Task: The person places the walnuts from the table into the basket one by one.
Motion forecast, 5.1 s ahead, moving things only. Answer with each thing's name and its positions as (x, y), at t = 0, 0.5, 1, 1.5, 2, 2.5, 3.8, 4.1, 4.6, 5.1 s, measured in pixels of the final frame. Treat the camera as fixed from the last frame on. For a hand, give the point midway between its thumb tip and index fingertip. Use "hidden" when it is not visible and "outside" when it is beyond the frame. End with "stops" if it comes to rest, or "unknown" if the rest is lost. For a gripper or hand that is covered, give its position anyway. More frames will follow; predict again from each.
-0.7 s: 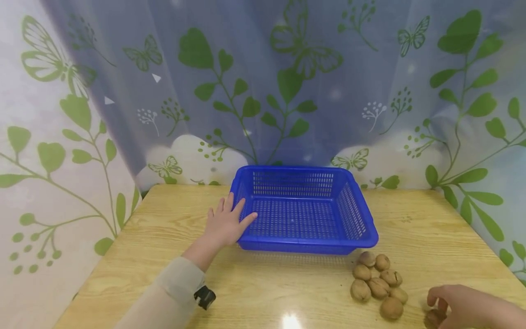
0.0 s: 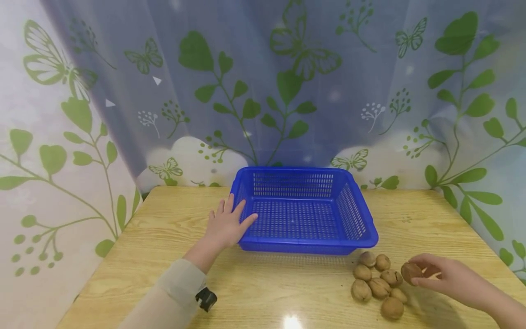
dark brown walnut: (411, 272) (395, 236) (349, 199) (312, 179) (291, 180) (268, 192) (257, 200) stops
right hand: (401, 267) (391, 230) (347, 195) (312, 177) (291, 179) (269, 191) (354, 192) (374, 219) (362, 249) (364, 247)

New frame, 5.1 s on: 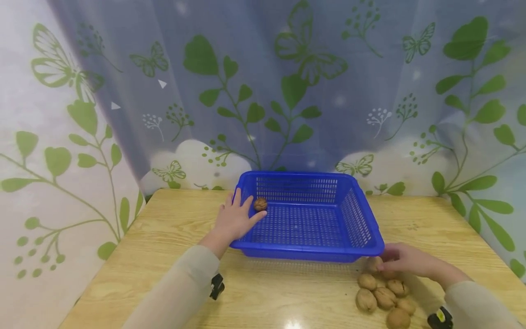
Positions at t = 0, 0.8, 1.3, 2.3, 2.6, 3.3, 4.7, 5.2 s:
small pale walnut: (374, 265) (402, 232) (387, 213) (349, 190) (333, 180) (291, 181) (273, 206) (273, 206)
right hand: (368, 255) (398, 224) (384, 208) (345, 188) (329, 177) (290, 180) (316, 176) (372, 199)

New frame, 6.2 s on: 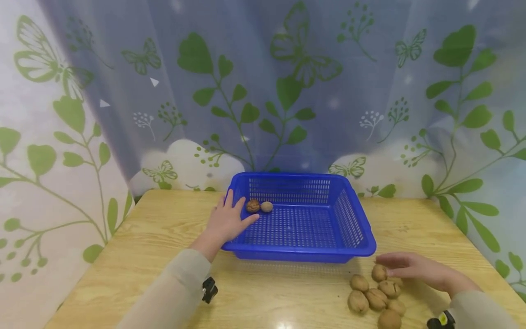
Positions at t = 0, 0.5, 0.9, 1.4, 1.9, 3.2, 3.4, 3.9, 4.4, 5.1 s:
small tan walnut: (379, 272) (379, 272) (391, 246) (378, 218) (336, 193) (288, 189) (284, 194) (277, 211) stops
right hand: (377, 259) (373, 261) (384, 239) (372, 214) (332, 189) (288, 187) (286, 187) (299, 179) (329, 186) (357, 214)

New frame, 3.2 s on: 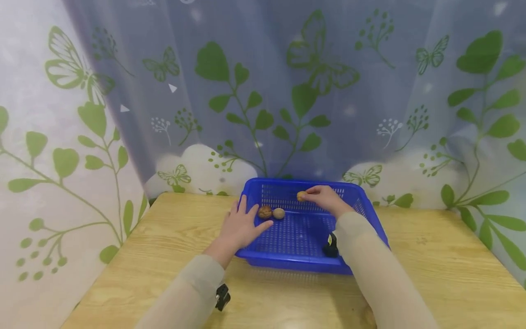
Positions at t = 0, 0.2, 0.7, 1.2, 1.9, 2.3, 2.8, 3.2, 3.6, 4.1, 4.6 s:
small tan walnut: (302, 196) (297, 201) (291, 218) stops
cracked tan walnut: (408, 304) (408, 304) (408, 304) (408, 304) (408, 304) (408, 304) (408, 304) (404, 300) (407, 266) (403, 240) (364, 203)
right hand: (301, 193) (299, 193) (313, 186) (344, 193) (374, 224) (392, 247) (401, 286) (401, 288) (402, 260) (399, 236) (361, 200)

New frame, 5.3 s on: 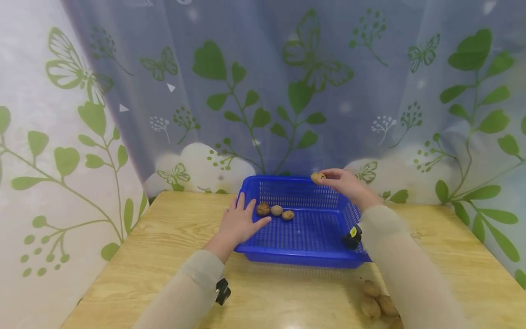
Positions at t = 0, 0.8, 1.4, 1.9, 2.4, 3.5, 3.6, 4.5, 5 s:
cracked tan walnut: (318, 178) (309, 198) (308, 210) stops
oval brown walnut: (388, 305) (388, 305) (388, 305) (388, 305) (388, 305) (388, 305) (388, 305) (388, 303) (399, 276)
right hand: (316, 178) (307, 195) (306, 196) (315, 175) (348, 188) (389, 275) (387, 278) (383, 292) (396, 266)

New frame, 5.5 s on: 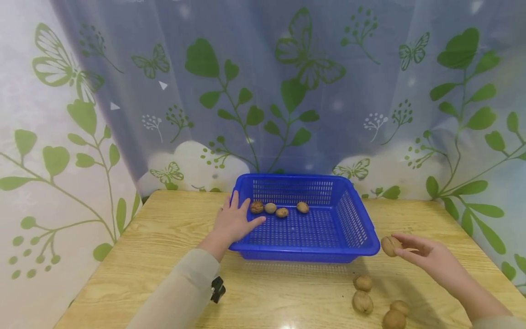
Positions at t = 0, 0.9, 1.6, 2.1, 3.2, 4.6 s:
oval brown walnut: (390, 246) (341, 190) (326, 182) (320, 192) (314, 206) (314, 206)
right hand: (388, 238) (339, 185) (323, 178) (318, 187) (328, 174) (393, 291)

